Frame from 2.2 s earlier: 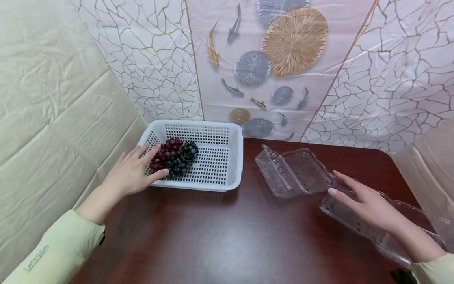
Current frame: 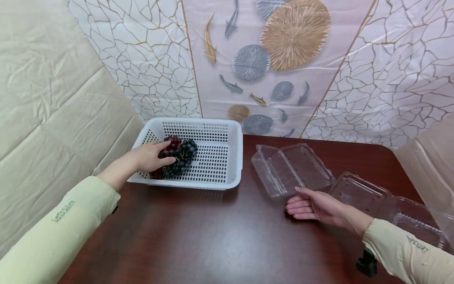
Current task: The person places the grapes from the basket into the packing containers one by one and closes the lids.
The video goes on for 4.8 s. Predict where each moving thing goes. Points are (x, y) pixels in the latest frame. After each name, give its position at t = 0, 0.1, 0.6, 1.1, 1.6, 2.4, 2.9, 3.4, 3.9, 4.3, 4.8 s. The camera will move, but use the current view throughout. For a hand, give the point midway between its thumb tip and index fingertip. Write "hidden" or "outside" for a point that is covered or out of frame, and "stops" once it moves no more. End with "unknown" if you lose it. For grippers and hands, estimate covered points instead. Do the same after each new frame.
clear plastic clamshell container: (290, 170) (288, 171) (284, 175) (285, 177) (285, 178) (285, 178) (283, 180) stops
left hand: (178, 149) (178, 147) (178, 132) (174, 131) (174, 133) (174, 140) (179, 144) (181, 149) (180, 144) (184, 147) (183, 149)
right hand: (295, 195) (295, 195) (298, 196) (301, 197) (302, 198) stops

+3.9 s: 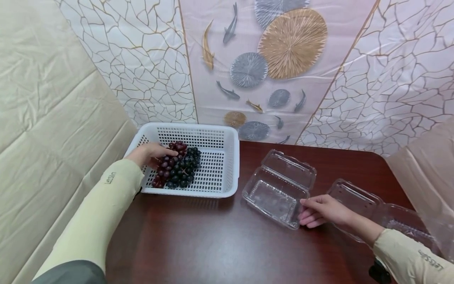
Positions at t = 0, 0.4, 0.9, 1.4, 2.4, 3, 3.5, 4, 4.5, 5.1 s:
bunch of red grapes: (167, 164) (168, 165) (170, 165) (169, 158) (166, 143) (182, 138) (212, 141) (244, 148) (270, 158) (282, 174)
left hand: (175, 150) (178, 153) (178, 154) (173, 149) (169, 132) (186, 127) (216, 129) (248, 136) (272, 146) (287, 164)

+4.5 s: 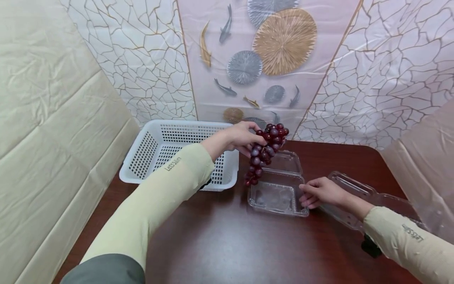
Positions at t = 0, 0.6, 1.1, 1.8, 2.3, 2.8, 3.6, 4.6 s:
bunch of red grapes: (265, 150) (277, 165) (277, 177) (277, 189) stops
left hand: (267, 140) (282, 157) (281, 168) (285, 178) (284, 178) (279, 188) (285, 160) (274, 148)

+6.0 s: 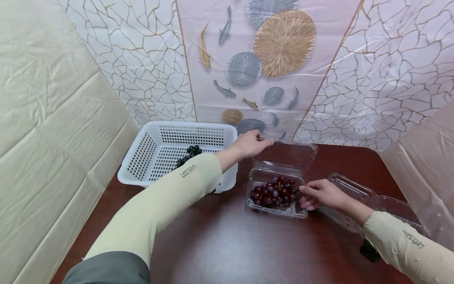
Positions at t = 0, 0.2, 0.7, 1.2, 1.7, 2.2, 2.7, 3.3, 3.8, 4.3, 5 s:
clear plastic clamshell container: (279, 181) (279, 182) (278, 190) (278, 191) (277, 191) (277, 190) (277, 191) (276, 191) (275, 190) stops
left hand: (272, 142) (277, 150) (282, 170) (281, 187) (277, 201) (277, 201) (277, 201) (275, 201) (252, 213) (255, 204) (254, 205)
right hand: (302, 192) (302, 191) (303, 190) (316, 186) (317, 193) (313, 208) (303, 213) (303, 213) (303, 211) (301, 210) (299, 209)

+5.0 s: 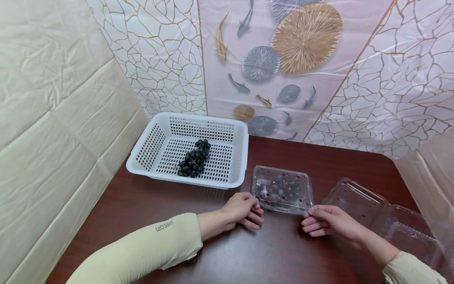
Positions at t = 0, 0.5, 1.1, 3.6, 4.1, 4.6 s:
clear plastic clamshell container: (382, 221) (382, 221) (382, 221) hidden hidden (360, 201)
left hand: (262, 205) (262, 207) (260, 217) (205, 140) (201, 138) (198, 137)

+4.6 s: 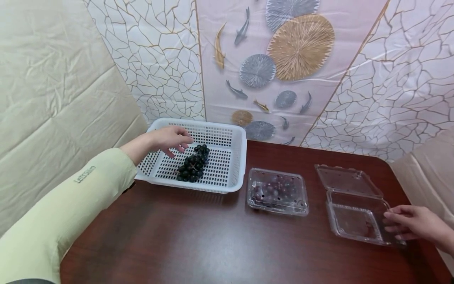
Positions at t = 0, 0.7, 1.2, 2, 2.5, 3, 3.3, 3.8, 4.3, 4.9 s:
bunch of black grapes: (194, 164) (194, 164) (194, 164) (194, 164) (196, 165) (199, 166) (202, 164) (206, 160) (208, 146) (238, 137)
left hand: (197, 142) (199, 142) (202, 145) (206, 153) (209, 158) (211, 163) (210, 163) (214, 155) (215, 139) (246, 131)
right hand: (386, 215) (380, 211) stops

